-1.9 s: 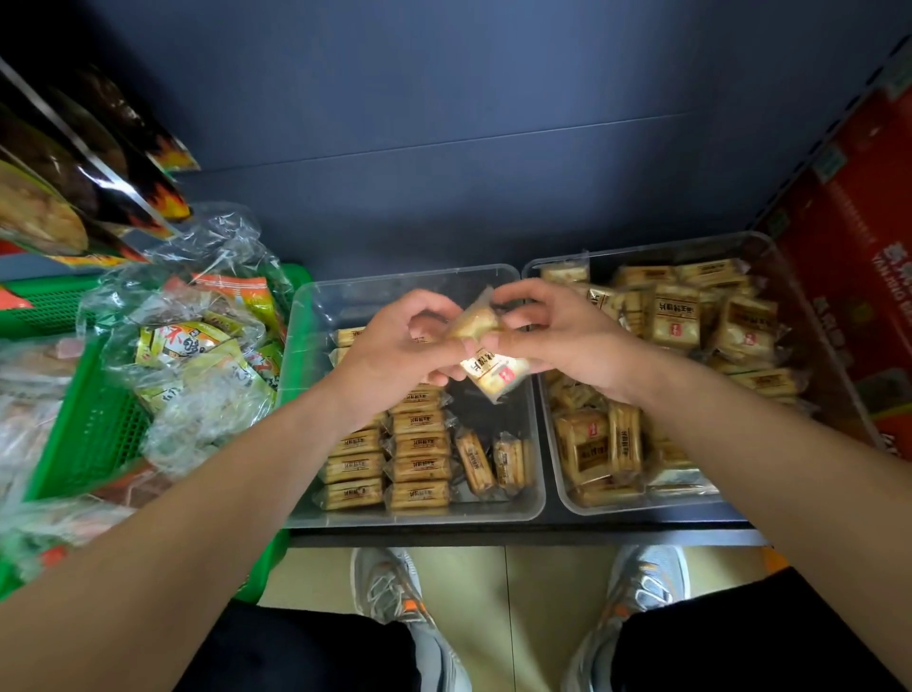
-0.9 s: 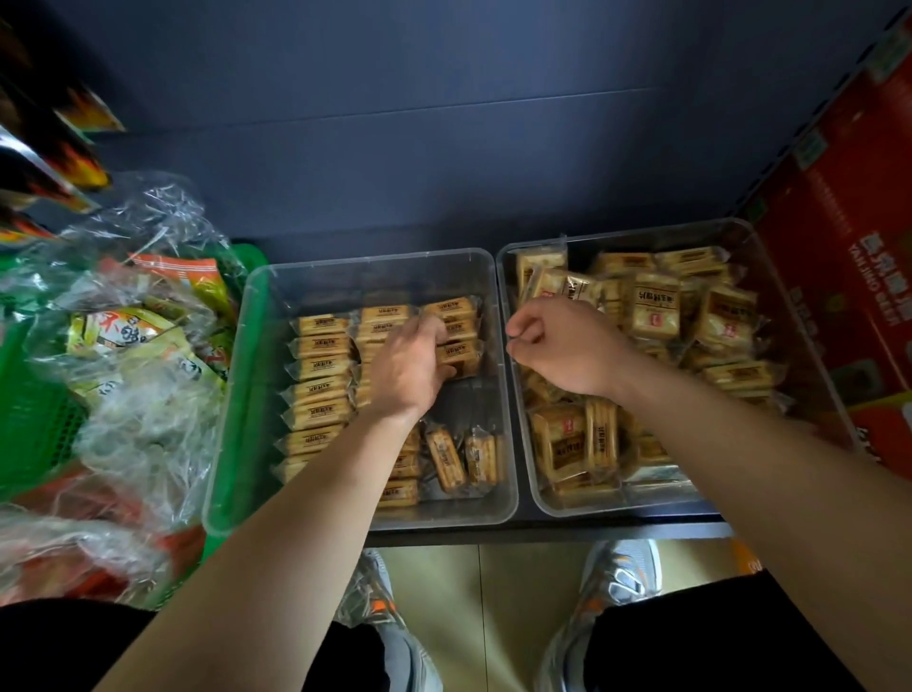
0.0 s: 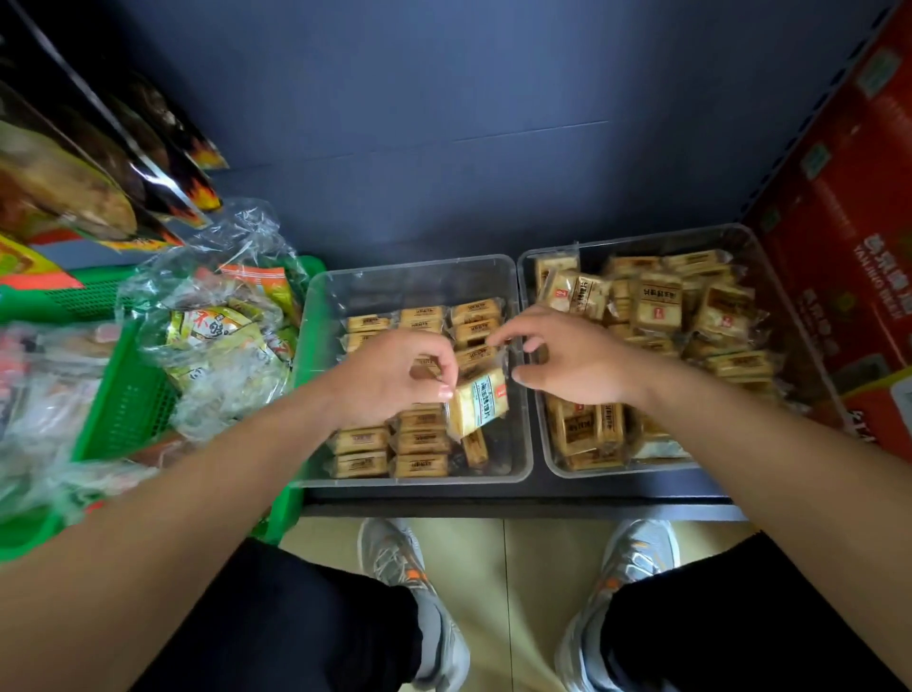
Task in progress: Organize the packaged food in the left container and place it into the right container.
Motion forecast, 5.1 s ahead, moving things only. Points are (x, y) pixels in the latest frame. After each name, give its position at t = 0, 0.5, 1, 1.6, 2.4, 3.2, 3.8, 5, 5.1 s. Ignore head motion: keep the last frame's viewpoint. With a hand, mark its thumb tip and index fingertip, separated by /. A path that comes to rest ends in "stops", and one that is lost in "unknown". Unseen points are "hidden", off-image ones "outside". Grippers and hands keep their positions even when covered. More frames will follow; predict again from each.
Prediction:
green-label cracker packet: (477, 402) (464, 346) (554, 305) (693, 431) (679, 442) (673, 436) (673, 419) stops
left hand: (454, 394)/(455, 390) (431, 315)/(442, 310) (507, 294)/(502, 250) (637, 408)/(648, 399) (627, 404)/(643, 396) (629, 405)/(639, 390) (663, 428)/(656, 383) (665, 446)/(664, 386) (668, 442)/(670, 388)
right hand: (510, 373)/(482, 340) (487, 346)/(476, 324) (570, 311)/(562, 280) (725, 436)/(705, 400) (675, 427)/(664, 425) (673, 438)/(695, 429) (682, 446)/(668, 377) (690, 453)/(693, 402) (681, 429)/(692, 397)

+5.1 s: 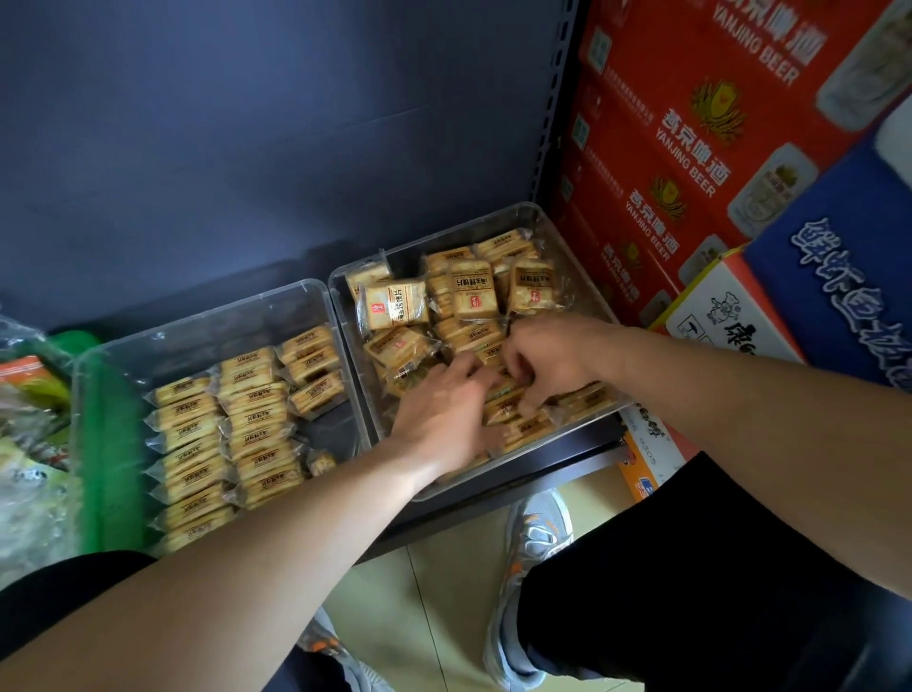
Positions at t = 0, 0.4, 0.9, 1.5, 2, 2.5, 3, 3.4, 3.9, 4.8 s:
yellow wrapped cracker packet: (399, 348) (411, 340) (414, 354) (380, 359) (254, 399) (316, 395) (323, 402) (277, 430) stops
yellow wrapped cracker packet: (532, 285) (529, 292) (500, 315) (449, 319) (370, 307) (380, 343) (370, 350) (316, 380) (323, 417) (293, 429)
left hand: (510, 428)/(501, 374) (428, 343)/(419, 314) (422, 383)/(425, 374) (374, 358)/(369, 317) (247, 395)/(224, 382) (302, 424)/(299, 411) (306, 426)/(312, 407) (295, 383)/(286, 330) (306, 427)/(296, 409) (193, 493)/(197, 478)
right hand: (518, 412)/(522, 377) (530, 304)/(532, 249) (496, 325)/(484, 280) (451, 321)/(442, 289) (359, 298)/(360, 276) (370, 338)/(362, 316) (364, 345)/(348, 326) (316, 377)/(300, 341) (350, 378)/(340, 363) (293, 450)/(287, 446)

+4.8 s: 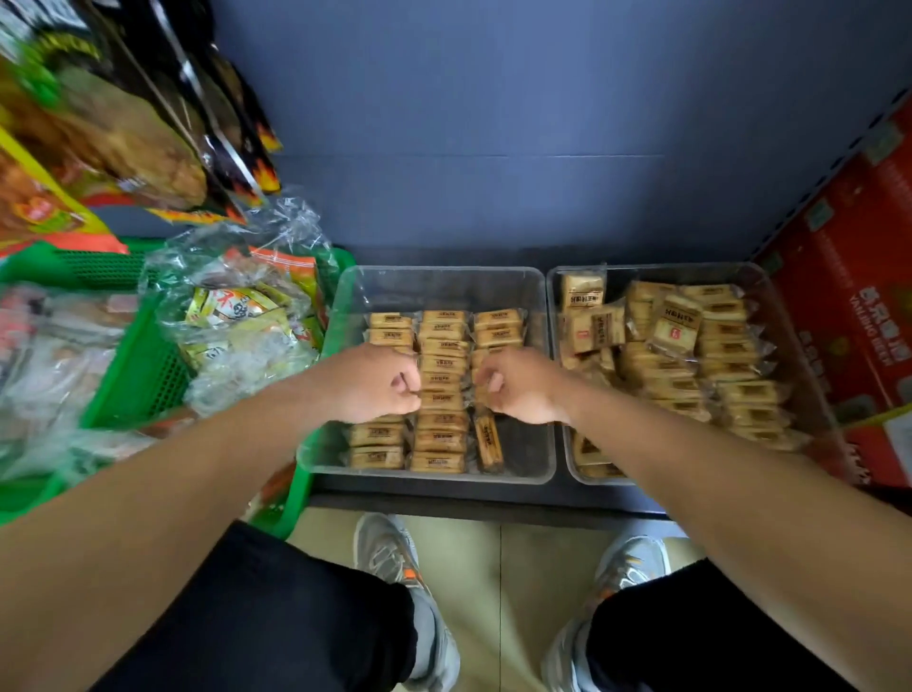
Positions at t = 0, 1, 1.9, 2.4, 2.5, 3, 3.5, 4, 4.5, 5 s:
yellow wrapped cracker packet: (486, 382) hidden (498, 398) stops
green-label cracker packet: (487, 439) (501, 383) (498, 331) (606, 332) (663, 333) (708, 343) (697, 316) (662, 282) (647, 293) (679, 305)
yellow wrapped cracker packet: (593, 328) (593, 328) (593, 328) (593, 328) (593, 328) (593, 328) (613, 328) (612, 348) (602, 395) (602, 395)
left hand: (420, 397)/(417, 389) (480, 383)/(487, 336) (496, 360)/(499, 294) (601, 356)/(600, 317) (613, 367)/(609, 338) (591, 331)/(580, 268) (614, 356)/(618, 301) (608, 333)/(615, 326) (615, 349)/(598, 304) (625, 316)/(593, 297)
right hand: (492, 397)/(484, 393) (510, 396)/(495, 357) (527, 351)/(514, 309) (615, 348)/(611, 308) (667, 339)/(666, 308) (708, 338)/(711, 304) (701, 310)/(704, 281) (665, 278)/(663, 243) (645, 282)/(642, 257) (678, 303)/(670, 279)

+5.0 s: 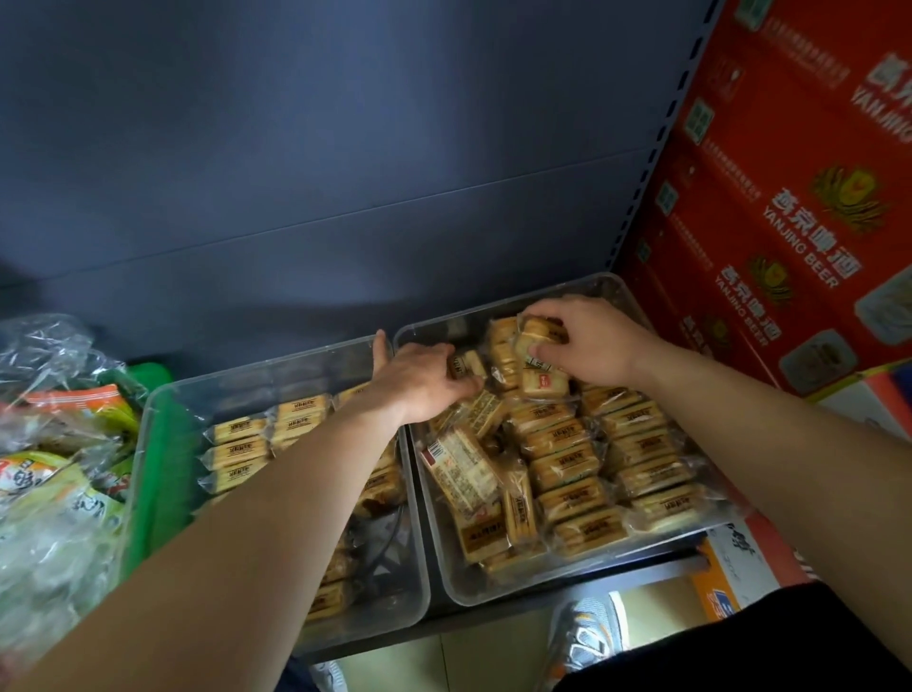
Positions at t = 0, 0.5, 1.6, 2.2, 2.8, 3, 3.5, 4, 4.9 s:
green-label cracker packet: (537, 344) (533, 339) (519, 336) (440, 334) (433, 363) (443, 367) stops
yellow wrapped cracker packet: (467, 370) (467, 376) (459, 381) (354, 349) (316, 377) (315, 389) (277, 422) (342, 502) (381, 518)
yellow wrapped cracker packet: (460, 469) (460, 469) (460, 469) (460, 469) (460, 469) (460, 469) (460, 469) (460, 469) (463, 490)
left hand: (485, 369)/(455, 348) (489, 390)/(475, 365) (446, 403)/(456, 363) (327, 348)/(332, 343) (289, 376)/(292, 371) (279, 384)/(285, 381) (285, 424)/(275, 373) (338, 517)/(328, 473) (390, 531)/(367, 515)
right hand: (531, 347)/(520, 318) (519, 341)/(511, 316) (511, 318)/(509, 301) (455, 343)/(440, 318) (441, 356)/(438, 356) (407, 334)/(397, 319) (295, 414)/(297, 370) (398, 429)/(389, 415) (470, 517)/(449, 442)

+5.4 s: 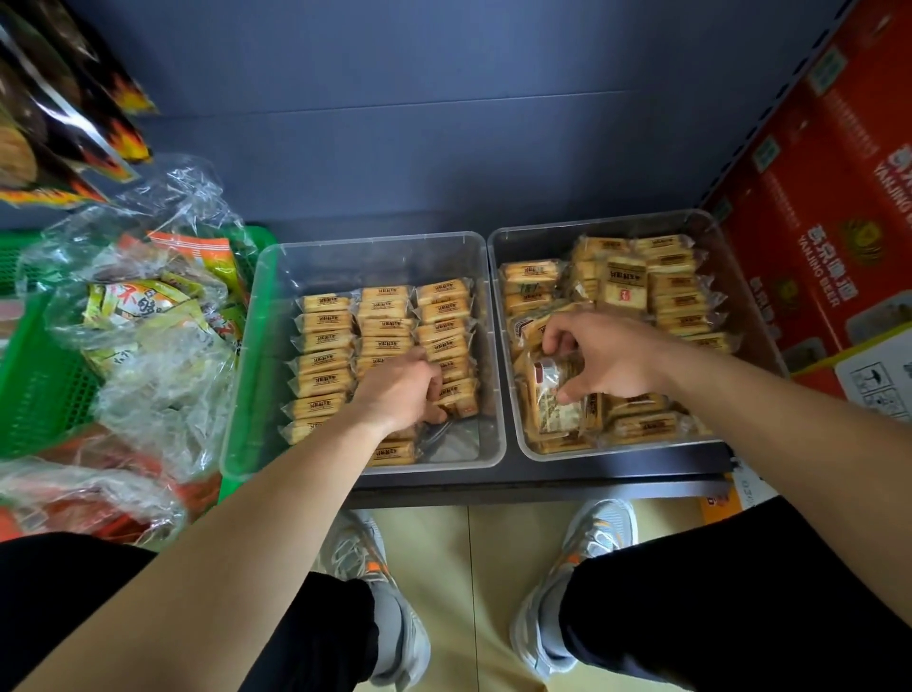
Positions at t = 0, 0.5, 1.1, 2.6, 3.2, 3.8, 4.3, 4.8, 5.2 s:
yellow wrapped cracker packet: (554, 394) (473, 364) (442, 311) (452, 427) stops
yellow wrapped cracker packet: hidden (546, 410) (546, 410) (546, 410) (551, 384) (443, 387) (452, 440) stops
left hand: (448, 415)/(434, 399) (456, 382)/(465, 344) (429, 317)/(425, 295) (456, 428)/(441, 420) (413, 386)/(415, 373) (429, 395)/(440, 358) (458, 419)/(455, 416) (466, 432)/(460, 423) (441, 428)/(441, 426)
right hand: (553, 401)/(542, 354) (483, 370)/(467, 327) (453, 326)/(451, 291) (541, 355)/(524, 345) (538, 361)/(537, 349) (492, 317)/(488, 316) (497, 344)/(495, 345) (516, 349)/(517, 351) (519, 345)/(519, 348)

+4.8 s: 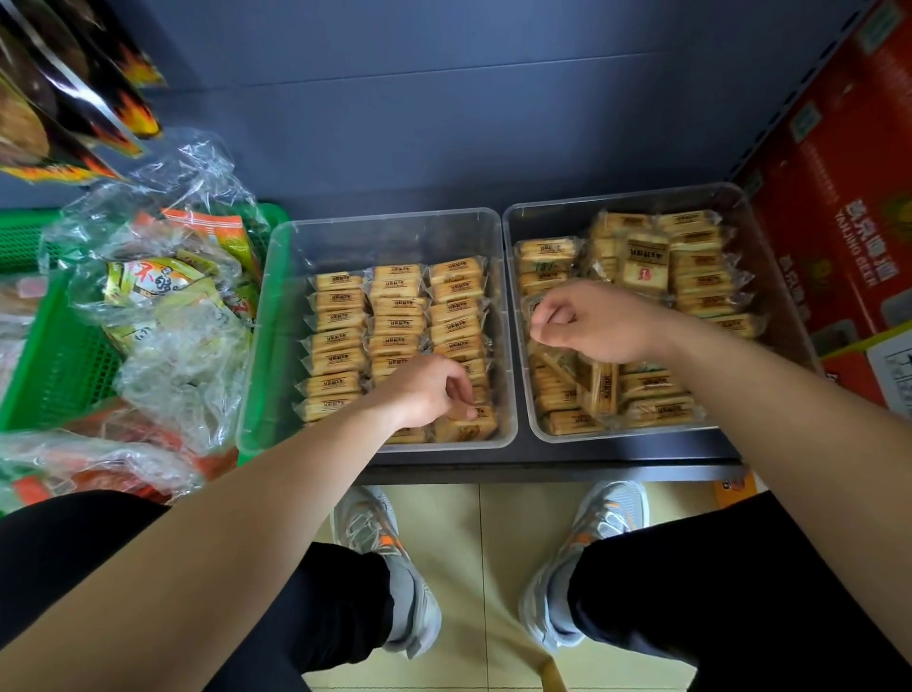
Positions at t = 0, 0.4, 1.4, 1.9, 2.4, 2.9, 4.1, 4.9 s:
yellow wrapped cracker packet: (600, 388) (600, 388) (600, 388) (599, 390) (556, 355) (494, 306) (324, 259) (342, 258)
left hand: (478, 413)/(472, 403) (452, 408)/(452, 405) (462, 421)/(447, 409) (470, 428)/(455, 404) (505, 370)/(497, 311) (489, 322)/(481, 274) (312, 270)/(311, 242) (340, 255)/(331, 252)
right hand: (529, 329)/(531, 331) (533, 325)/(532, 328) (542, 333)/(538, 335) (577, 360)/(597, 350) (560, 300)/(537, 292) (518, 301)/(500, 241) (446, 296)/(439, 285) (573, 310)/(549, 279)

